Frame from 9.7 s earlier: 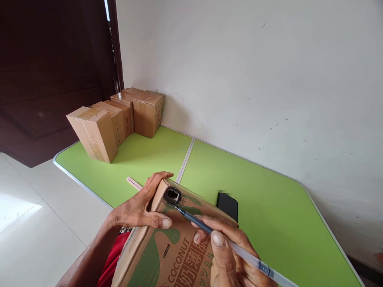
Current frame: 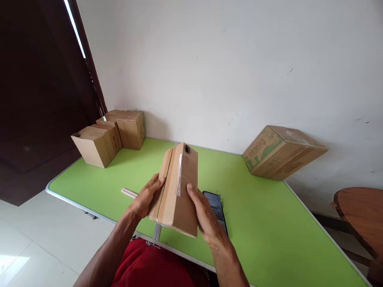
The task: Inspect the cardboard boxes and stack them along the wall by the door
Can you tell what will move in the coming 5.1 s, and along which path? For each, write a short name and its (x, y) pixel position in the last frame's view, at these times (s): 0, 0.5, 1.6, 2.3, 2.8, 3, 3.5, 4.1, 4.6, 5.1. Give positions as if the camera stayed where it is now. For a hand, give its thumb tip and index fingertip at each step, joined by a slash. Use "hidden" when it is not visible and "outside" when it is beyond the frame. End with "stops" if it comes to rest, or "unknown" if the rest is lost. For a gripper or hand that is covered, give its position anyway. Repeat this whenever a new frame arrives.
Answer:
pen: (187, 183) (187, 183) (187, 183) (187, 183) (187, 183) (187, 183) (188, 187) (244, 195) (209, 208) (221, 213)
narrow taped cardboard box: (175, 190) (179, 187) (184, 217) (172, 233) (177, 223) (176, 221) (151, 221) (172, 226) (171, 228) (172, 231)
left hand: (165, 179)/(166, 175) (166, 179)/(167, 178) (181, 212)/(164, 168) (173, 191)/(167, 174) (176, 193)/(171, 178) (173, 192)/(167, 179) (142, 179)/(143, 173) (173, 209)/(169, 176) (178, 214)/(171, 175) (177, 212)/(170, 176)
right hand: (187, 185)/(177, 182) (217, 179)/(189, 179) (194, 199)/(198, 179) (177, 195)/(174, 185) (179, 196)/(186, 182) (176, 196)/(181, 180) (188, 197)/(190, 199) (216, 184)/(213, 185) (187, 200)/(186, 190) (194, 204)/(191, 200)

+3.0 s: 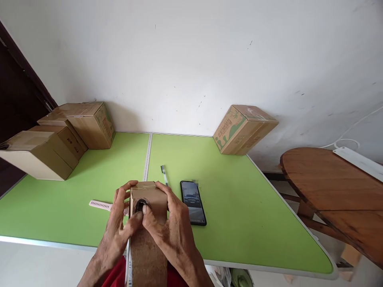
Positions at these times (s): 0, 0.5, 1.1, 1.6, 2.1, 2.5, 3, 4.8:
pen: (165, 175) (165, 181) (217, 198) (178, 222) (191, 226) (227, 185) (167, 187) hidden
narrow taped cardboard box: (148, 238) (120, 244) (145, 242) (143, 246) (145, 249) (143, 247) (133, 244) hidden
left hand: (141, 204)/(137, 184) (99, 196)/(107, 182) (144, 222)/(140, 178) (150, 227)/(141, 177) (149, 224)/(141, 179) (142, 220)/(137, 179) (127, 213)/(125, 180) unknown
right hand: (145, 206)/(152, 182) (167, 191)/(168, 193) (185, 187)/(184, 186) (156, 211)/(152, 202) (164, 214)/(159, 212) (190, 177)/(186, 181) (167, 196)/(168, 204) unknown

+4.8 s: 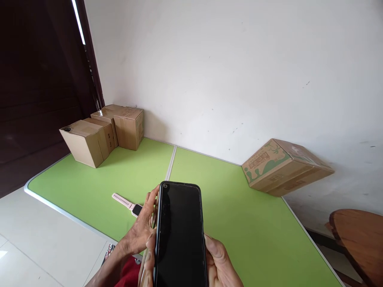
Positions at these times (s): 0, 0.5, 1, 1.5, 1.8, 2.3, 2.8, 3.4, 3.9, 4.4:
black smartphone: hidden hidden (211, 250) (211, 219) (209, 222) (206, 220) (209, 222) stops
narrow taped cardboard box: hidden hidden (162, 246) (172, 247) (173, 250) (171, 251) (175, 245) (314, 211) (311, 187) (290, 184)

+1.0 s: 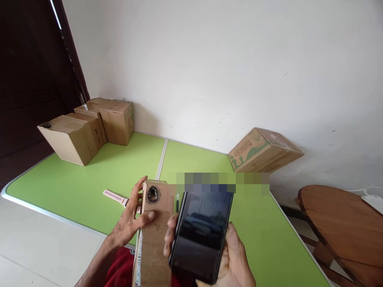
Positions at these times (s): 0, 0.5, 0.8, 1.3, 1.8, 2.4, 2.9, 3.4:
black smartphone: (201, 233) (202, 205) (200, 208) stops
narrow taped cardboard box: (154, 235) (164, 234) (165, 237) (163, 239) (168, 232) (288, 188) (285, 169) (268, 167)
left hand: (153, 209)/(146, 177) (155, 206)/(146, 177) (157, 209)/(149, 177) (157, 205)/(150, 177) (151, 190)/(148, 176) (278, 208)/(257, 179) (265, 170)/(259, 163) (218, 183)/(213, 168)
right hand: (230, 215)/(190, 209) (204, 198)/(205, 210) (203, 203)/(203, 208) (204, 204)/(203, 205) (146, 254)/(172, 202) (283, 210)/(291, 201) (251, 183)/(266, 183) unknown

